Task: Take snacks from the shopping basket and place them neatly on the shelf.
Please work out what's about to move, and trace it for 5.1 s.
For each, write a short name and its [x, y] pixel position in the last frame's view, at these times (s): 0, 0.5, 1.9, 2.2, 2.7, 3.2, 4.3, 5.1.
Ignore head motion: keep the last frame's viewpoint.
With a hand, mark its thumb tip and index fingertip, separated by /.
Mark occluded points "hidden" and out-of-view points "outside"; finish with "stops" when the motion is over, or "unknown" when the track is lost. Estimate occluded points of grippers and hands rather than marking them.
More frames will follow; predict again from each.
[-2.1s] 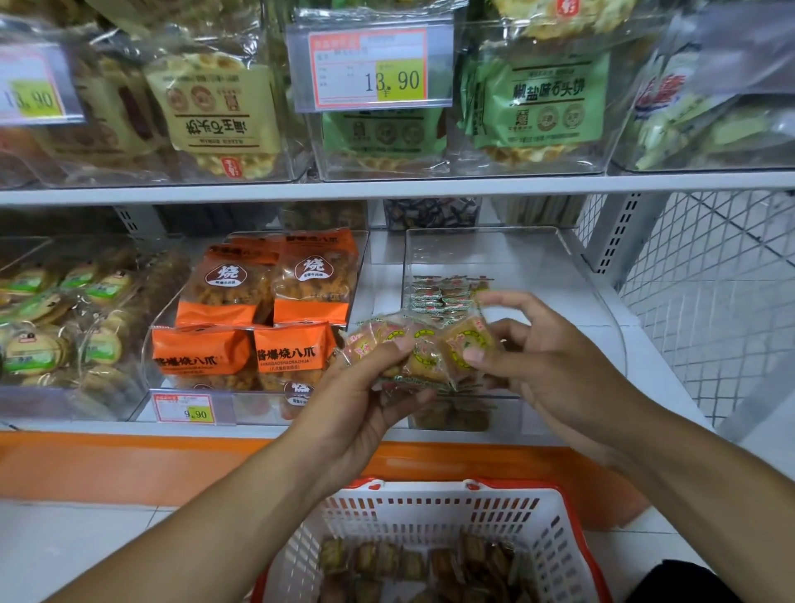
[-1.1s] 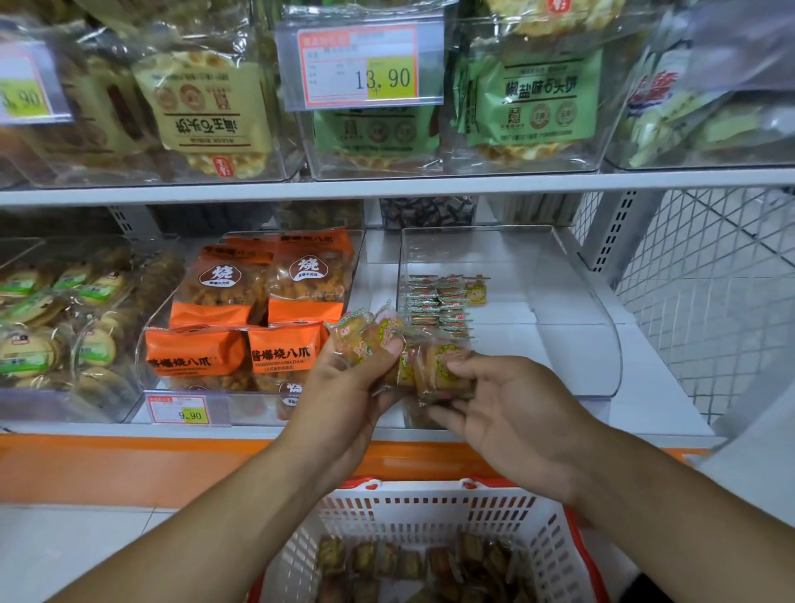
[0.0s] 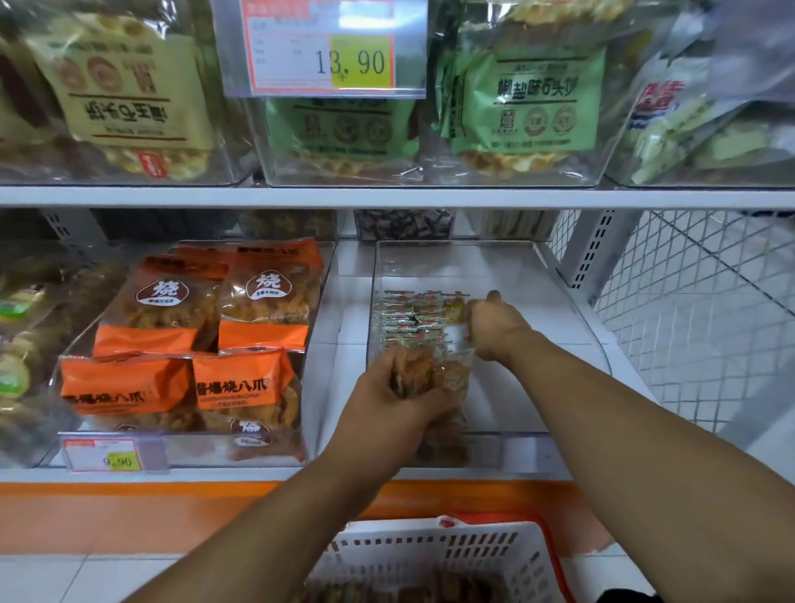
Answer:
small wrapped snack cakes: [437, 377] [438, 382] [421, 386] [411, 380] [411, 393] [413, 378] [464, 333] [463, 320]
small wrapped snack cake: [414, 369] [416, 378] [370, 380] [369, 386] [379, 425] [381, 428] [429, 399] [390, 382]
left hand: [457, 397]/[447, 359] [462, 401]/[452, 363] [387, 368]/[408, 344] [383, 357]/[409, 341] [375, 360]/[414, 394] [383, 355]/[418, 387] [427, 415]/[438, 382] [408, 398]/[396, 385]
right hand: [482, 335]/[472, 320] [461, 321]/[475, 291] [428, 395]/[413, 336] [411, 389]/[400, 366] [425, 415]/[414, 356] [425, 403]/[404, 340] [466, 353]/[471, 325] [446, 302]/[459, 292]

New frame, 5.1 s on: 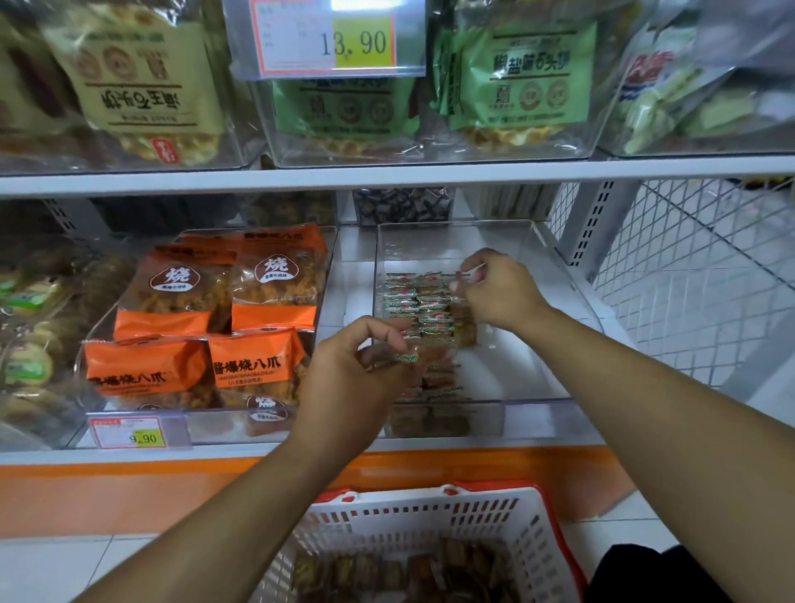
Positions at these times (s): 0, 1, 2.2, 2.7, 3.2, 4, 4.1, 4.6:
small wrapped snack cake: [397, 356] [467, 328] [466, 342] stops
small wrapped snack cakes: hidden hidden hidden hidden hidden outside outside [443, 580]
left hand: [414, 370]/[403, 358] [468, 458]/[470, 369] outside/[391, 586] outside outside outside outside outside
right hand: [448, 281]/[460, 271] [464, 346]/[481, 322] [422, 533]/[408, 528] outside outside outside outside outside

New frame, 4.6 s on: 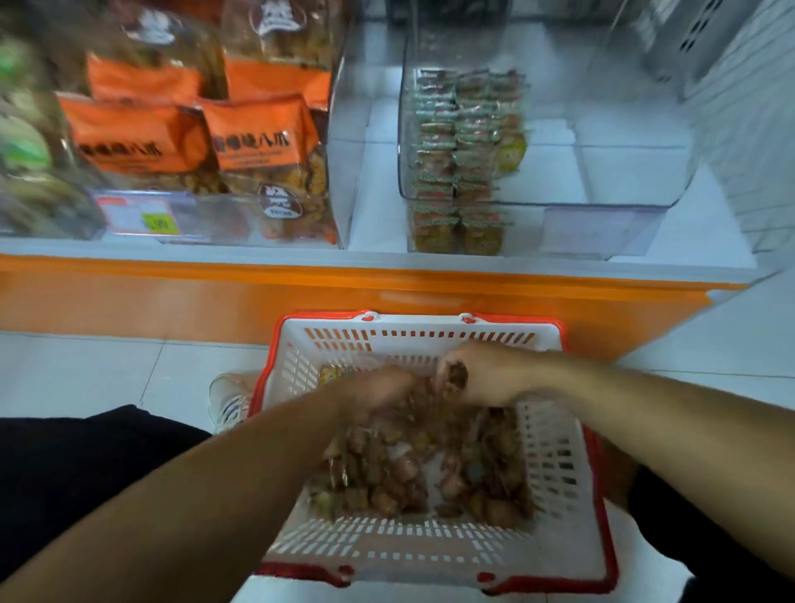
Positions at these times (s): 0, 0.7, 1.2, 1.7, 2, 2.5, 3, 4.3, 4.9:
small wrapped snack cakes: [452, 378] [471, 137] [451, 134] [452, 86] [472, 57] [514, 59] [518, 78] [484, 86] [494, 121]
bunch of small wrapped snack cakes: [416, 400] [411, 185] [395, 144] [397, 144] [393, 127] [403, 111] [399, 127] [396, 147] [402, 166]
left hand: [428, 398]/[436, 407] [435, 116]/[468, 132] [473, 124]/[477, 134] [410, 87]/[432, 99] [437, 78]/[437, 91] [442, 92]/[430, 80] [441, 108]/[423, 93] [429, 121]/[416, 92] [446, 114]/[472, 129]
right hand: [448, 408]/[442, 401] [451, 188]/[449, 72] [440, 140]/[446, 43] [499, 46]/outside [469, 84]/outside [492, 83]/[476, 65] [546, 53]/[486, 70] [501, 61]/[451, 84] [501, 111]/[454, 101]

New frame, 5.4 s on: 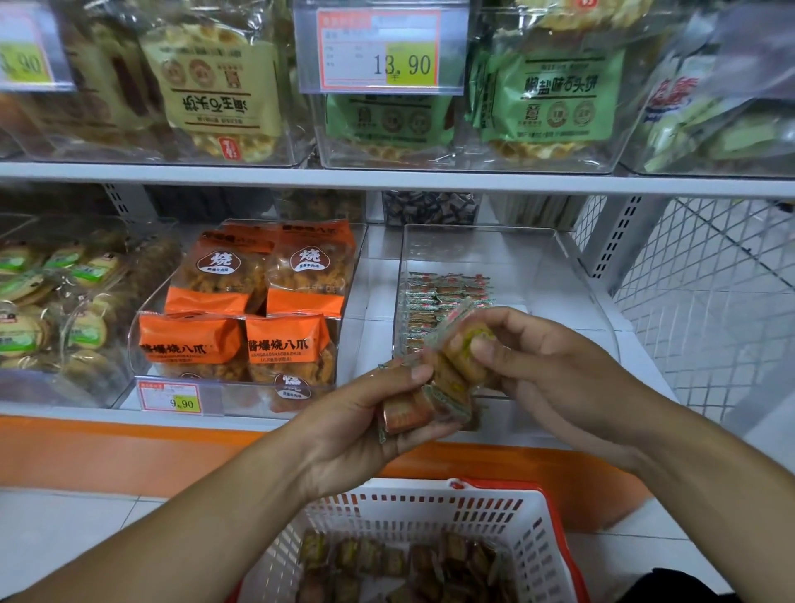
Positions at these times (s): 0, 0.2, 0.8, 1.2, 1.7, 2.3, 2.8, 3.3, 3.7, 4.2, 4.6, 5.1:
small wrapped snack cakes: [462, 354] [456, 350] [493, 329] [490, 346] [484, 350] hidden hidden hidden hidden hidden hidden hidden
bunch of small wrapped snack cakes: [407, 404] [398, 374] [393, 360] [414, 374] [419, 388] [409, 354] [414, 371] [418, 376] [393, 359] [406, 361] [422, 358] [420, 354]
left hand: [444, 384]/[460, 366] [438, 376]/[434, 346] [437, 360]/[411, 328] [463, 386]/[443, 355] [459, 359]/[451, 354] [380, 315]/[431, 341] [414, 343]/[422, 350] [419, 363]/[439, 364] [411, 375]/[402, 339] [381, 338]/[395, 328] [389, 344]/[370, 300] [409, 397]/[402, 313]
right hand: [474, 347]/[453, 329] [465, 339]/[436, 344] [489, 356]/[477, 310] [505, 355]/[493, 327] [487, 354]/[495, 308] [419, 372]/[439, 318] [426, 397]/[410, 338] [439, 371]/[425, 344] [428, 343]/[420, 315] [436, 382]/[424, 327] [459, 385]/[435, 334] [442, 367]/[417, 328]

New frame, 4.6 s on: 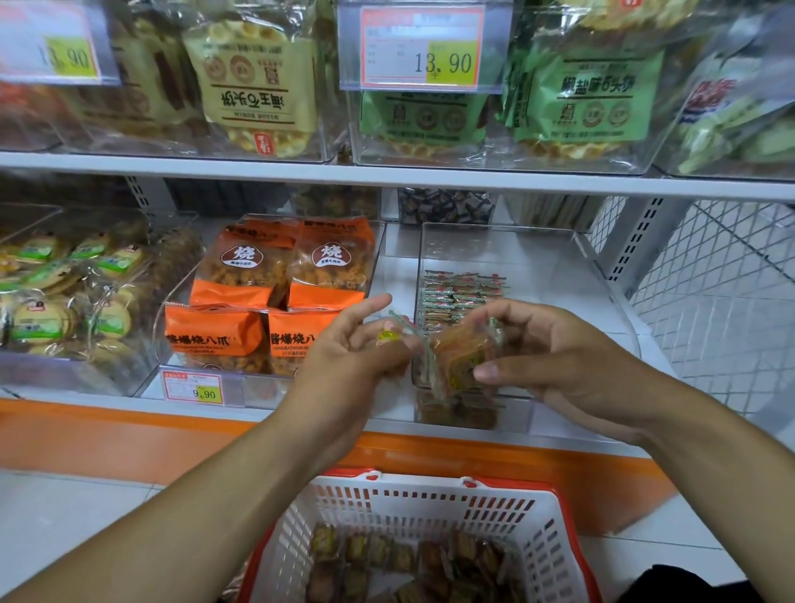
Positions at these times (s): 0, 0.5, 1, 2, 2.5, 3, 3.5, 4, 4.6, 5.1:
bunch of small wrapped snack cakes: [447, 356] [444, 352] [494, 333] [506, 361] [505, 386] [505, 386] [505, 386] [505, 386] hidden hidden
bunch of small wrapped snack cakes: hidden hidden hidden hidden hidden hidden outside [445, 573] [462, 398] [454, 386]
small wrapped snack cakes: hidden hidden hidden hidden hidden hidden outside [404, 581] [394, 402] [398, 398]
left hand: [415, 341]/[394, 297] [431, 394]/[426, 311] [470, 433]/[455, 315] [474, 466]/[496, 398] outside/[408, 600] outside outside outside [434, 402]/[453, 391] [430, 356]/[457, 365]
right hand: [486, 383]/[461, 332] [467, 365]/[441, 326] [487, 364]/[498, 313] [520, 382]/[526, 313] outside/[478, 602] outside outside outside/[441, 593] [455, 398]/[455, 348] [464, 379]/[457, 319]

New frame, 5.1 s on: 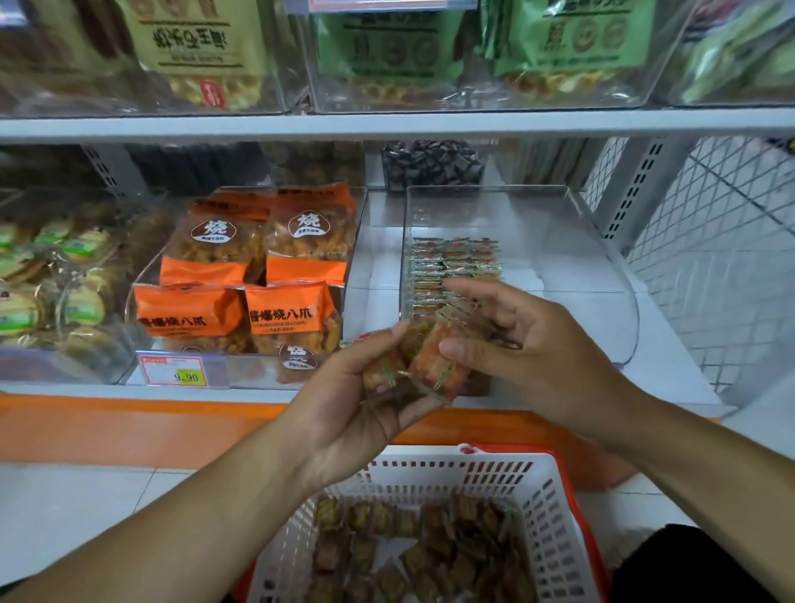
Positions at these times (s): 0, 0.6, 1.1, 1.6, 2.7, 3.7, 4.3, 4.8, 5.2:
bunch of small wrapped snack cakes: [441, 354] [449, 346] [448, 372] [430, 337] [483, 396] [558, 294] [511, 345] stops
small wrapped snack cakes: [383, 370] [384, 364] [393, 387] [381, 362] [423, 401] [409, 362] [419, 364] stops
left hand: [414, 325]/[445, 332] [408, 314]/[443, 328] [435, 369]/[450, 361] [419, 340]/[425, 315] [465, 406]/[478, 397] [443, 342]/[438, 341] [459, 354]/[454, 347] [460, 358]/[452, 346] [463, 362]/[453, 349]
right hand: [450, 345]/[442, 284] [474, 321]/[451, 311] [469, 340]/[455, 330] [462, 345]/[445, 321] [509, 417]/[461, 347] [542, 334]/[548, 283] [540, 360]/[512, 350] [531, 347]/[515, 343] [526, 343]/[513, 339]

